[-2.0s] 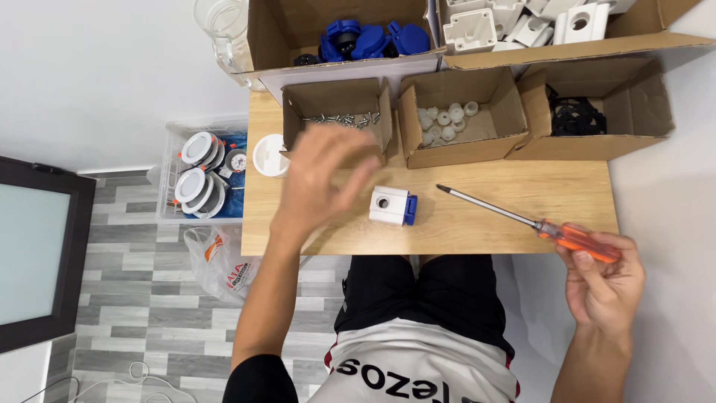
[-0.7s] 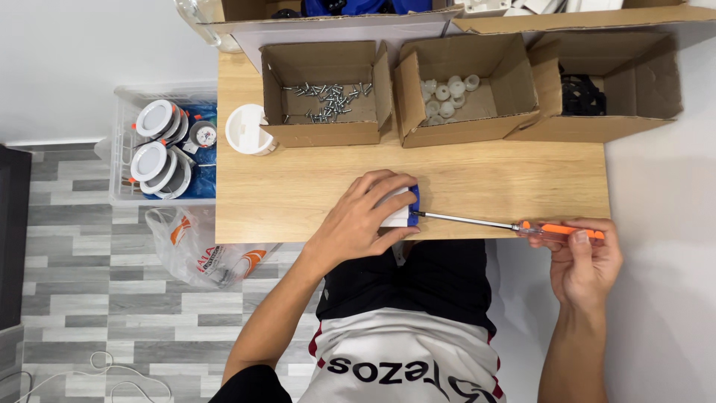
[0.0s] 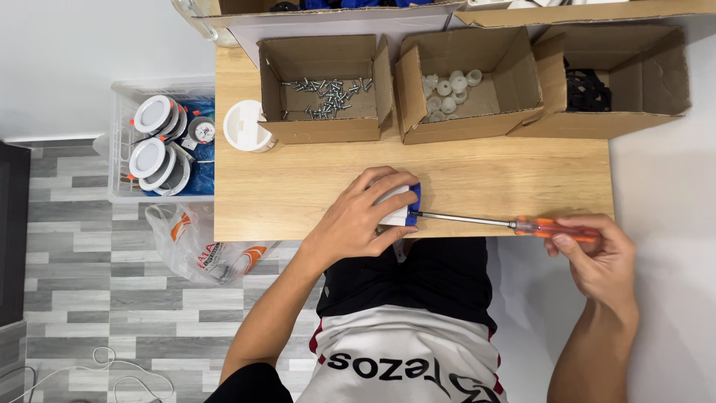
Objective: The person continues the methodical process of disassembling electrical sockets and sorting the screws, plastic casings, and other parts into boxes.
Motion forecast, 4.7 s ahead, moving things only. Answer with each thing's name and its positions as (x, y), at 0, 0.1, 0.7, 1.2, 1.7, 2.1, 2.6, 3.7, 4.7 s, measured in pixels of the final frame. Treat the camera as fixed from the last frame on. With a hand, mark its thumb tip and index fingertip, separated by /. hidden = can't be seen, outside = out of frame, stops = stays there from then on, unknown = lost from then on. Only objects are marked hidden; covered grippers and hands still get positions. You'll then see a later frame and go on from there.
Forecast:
left hand: (418, 231)/(417, 206) (418, 231)/(417, 206) (417, 232)/(416, 206) (418, 231)/(416, 206) (417, 231)/(425, 203) (419, 231)/(425, 204) (420, 231)/(425, 203) (419, 229)/(425, 202) (426, 228)/(433, 215)
right hand: (561, 242)/(565, 231) (556, 245)/(565, 235) (564, 232)/(550, 217) (555, 248)/(559, 218) (553, 249)/(565, 242) (561, 233)/(543, 235) (550, 255)/(563, 248) (553, 252)/(552, 241) (559, 258)/(568, 247)

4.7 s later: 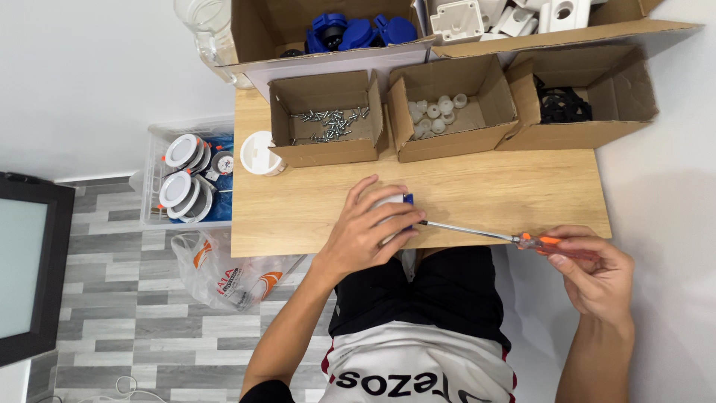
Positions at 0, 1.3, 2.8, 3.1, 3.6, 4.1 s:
left hand: (418, 236)/(423, 223) (409, 233)/(408, 201) (414, 240)/(418, 225) stops
right hand: (557, 265)/(564, 254) (579, 251)/(573, 242) (556, 252)/(548, 247) (548, 264)/(556, 261) (560, 249)/(547, 247) (548, 258)/(563, 230)

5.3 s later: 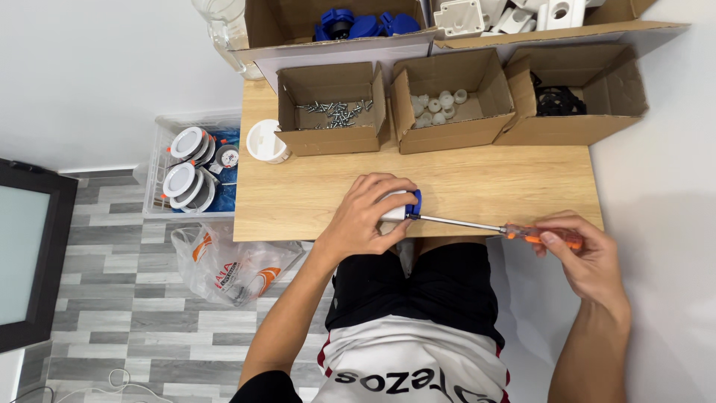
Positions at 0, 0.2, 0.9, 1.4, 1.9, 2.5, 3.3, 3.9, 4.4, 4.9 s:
orange-handled screwdriver: (502, 229) (505, 227) (506, 224) (506, 226) (503, 226) (511, 224) (512, 229) (542, 221) (532, 227) (522, 229)
left hand: (411, 226)/(416, 209) (409, 227)/(417, 209) (410, 225)/(418, 209) (410, 226)/(414, 213) (408, 226)/(412, 218) (410, 224)/(413, 218) (412, 223)/(413, 219) (386, 155)/(385, 155) (416, 230)/(416, 188) (427, 229)/(423, 191)
right hand: (548, 242)/(542, 235) (546, 252)/(560, 243) (548, 246)/(558, 237) (550, 239)/(553, 228) (550, 224)/(542, 227) (548, 249)/(566, 232) (553, 255)/(565, 253) (581, 251)/(601, 247) (593, 244)/(592, 238) (583, 244)/(586, 239)

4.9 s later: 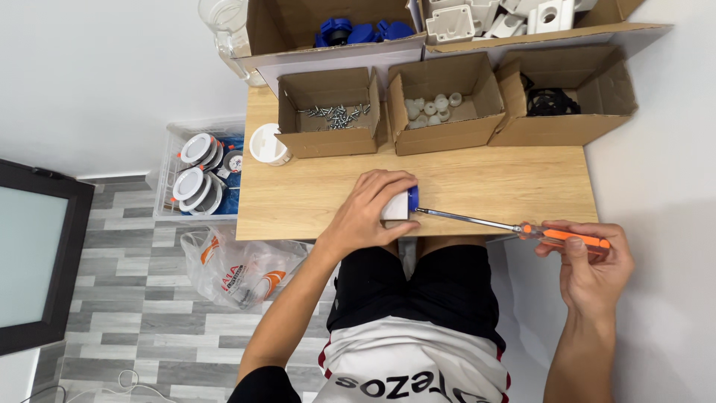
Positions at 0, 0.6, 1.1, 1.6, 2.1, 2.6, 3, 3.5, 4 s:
orange-handled screwdriver: (517, 228) (511, 233) (505, 235) (503, 233) stops
left hand: (421, 227)/(417, 189) (419, 232)/(413, 213) (416, 234)/(414, 215) (415, 232)/(415, 214) (414, 231)/(415, 216) (409, 230)/(415, 217) (410, 230)/(414, 217) (405, 232)/(408, 221) (403, 234)/(408, 223)
right hand: (577, 242)/(580, 237) (569, 244)/(568, 240) (563, 235)/(548, 245) (549, 251)/(553, 239) (548, 236)/(542, 230) (537, 257)/(549, 237) (545, 245)/(542, 238) (537, 255)/(555, 255) (544, 247)/(547, 240)

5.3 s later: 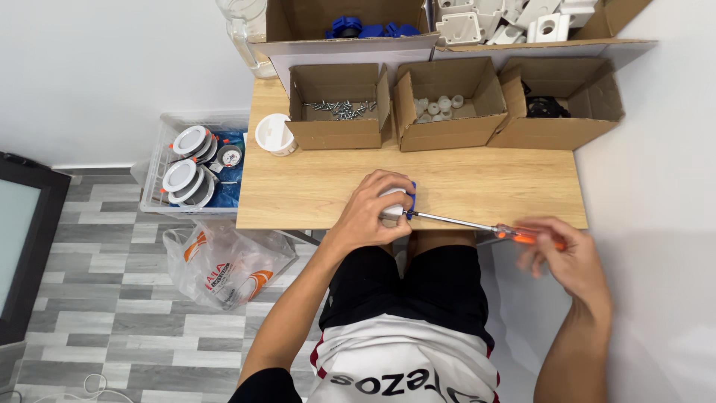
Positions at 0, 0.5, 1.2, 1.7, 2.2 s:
orange-handled screwdriver: (493, 229) (494, 220) (500, 221) (501, 224) (507, 202)
right hand: (537, 237)/(525, 231) (534, 246)/(540, 245) (538, 242)/(545, 228) (547, 241)/(557, 251) (545, 222)/(557, 228)

